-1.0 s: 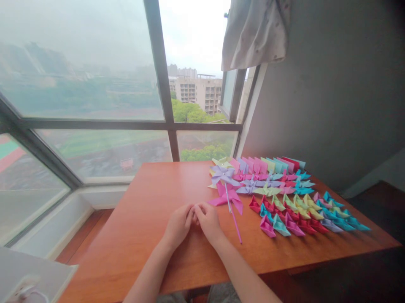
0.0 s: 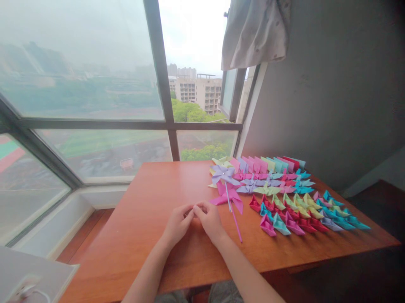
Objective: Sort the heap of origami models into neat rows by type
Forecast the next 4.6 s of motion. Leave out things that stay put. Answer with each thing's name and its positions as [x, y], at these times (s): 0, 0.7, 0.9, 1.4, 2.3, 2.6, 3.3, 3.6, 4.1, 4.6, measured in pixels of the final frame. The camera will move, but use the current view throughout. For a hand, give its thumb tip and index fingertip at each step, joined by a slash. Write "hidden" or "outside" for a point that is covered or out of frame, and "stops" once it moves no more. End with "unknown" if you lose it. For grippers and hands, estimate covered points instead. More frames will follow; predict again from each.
left hand: [196, 211]/[201, 213] [197, 211]/[199, 217] [198, 211]/[200, 215] [197, 211]/[199, 216] [194, 213]/[199, 214] [197, 212]/[200, 214] [197, 209]/[198, 218] [196, 209]/[197, 219] [196, 210]/[196, 220] [196, 211]/[199, 216]

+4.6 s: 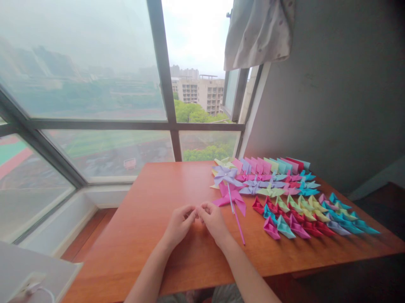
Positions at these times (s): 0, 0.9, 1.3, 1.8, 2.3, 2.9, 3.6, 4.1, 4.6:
left hand: [198, 212]/[201, 217] [198, 213]/[203, 214] [198, 213]/[202, 216] [198, 211]/[200, 219] [198, 209]/[199, 216] [196, 206]/[192, 219] stops
right hand: [197, 206]/[198, 213] [196, 210]/[198, 213] [195, 209]/[198, 213] [195, 207]/[197, 214] [198, 206]/[199, 210] [194, 210]/[193, 221] [197, 211]/[196, 222] [197, 215]/[191, 216] [197, 215]/[193, 215]

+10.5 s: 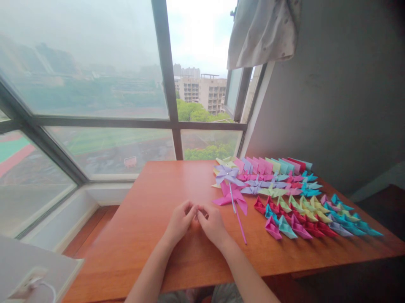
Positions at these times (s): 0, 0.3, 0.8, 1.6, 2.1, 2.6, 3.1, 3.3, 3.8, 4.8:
left hand: [199, 205]/[196, 216] [198, 205]/[195, 216] [198, 205]/[194, 218] [198, 205]/[194, 218] [203, 211]/[200, 217] [202, 211]/[201, 217] [202, 212]/[201, 217] [202, 212]/[201, 218] [201, 210]/[198, 220] [202, 213]/[203, 217]
right hand: [197, 211]/[193, 217] [197, 211]/[193, 217] [197, 210]/[195, 219] [197, 210]/[196, 221] [201, 206]/[201, 213] stops

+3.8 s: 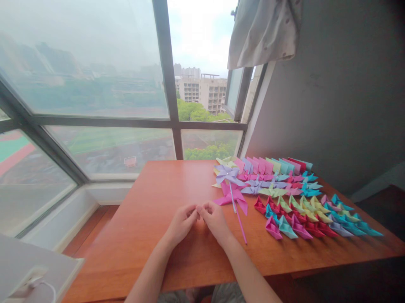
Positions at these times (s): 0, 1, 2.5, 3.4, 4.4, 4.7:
lavender paper pinwheel: [229, 175] [229, 175] [187, 178] [153, 169] stops
magenta paper pinwheel: [233, 196] [233, 196] [233, 196] [233, 198] [196, 172] [173, 162]
left hand: [202, 209]/[199, 220] [202, 213]/[204, 217] [199, 205]/[199, 211] [165, 180]/[161, 181] [200, 192]/[199, 200] [179, 172]/[178, 172]
right hand: [197, 206]/[201, 214] [200, 208]/[202, 212] [199, 216]/[200, 217] [245, 232]/[247, 238] [218, 210]/[220, 215] [232, 208]/[236, 208]

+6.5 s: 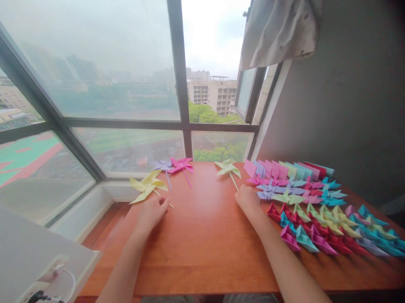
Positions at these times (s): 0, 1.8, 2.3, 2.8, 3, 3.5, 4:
light green paper pinwheel: [228, 168] [148, 208] stops
bunch of colorful origami boats and cranes: [290, 215] [290, 215] [289, 211] [277, 211] [277, 211] [275, 208] [214, 193]
left hand: [169, 199]/[167, 208] [283, 206]/[269, 181] [296, 226]/[278, 192] [296, 263]/[282, 207] [281, 262]/[271, 206] [273, 237]/[272, 207] [205, 190]/[209, 180]
right hand: [241, 194]/[241, 193] [292, 189]/[295, 180] [299, 201]/[301, 192] [283, 212]/[280, 202] [295, 211]/[292, 199] [288, 217]/[288, 204] [218, 189]/[220, 183]

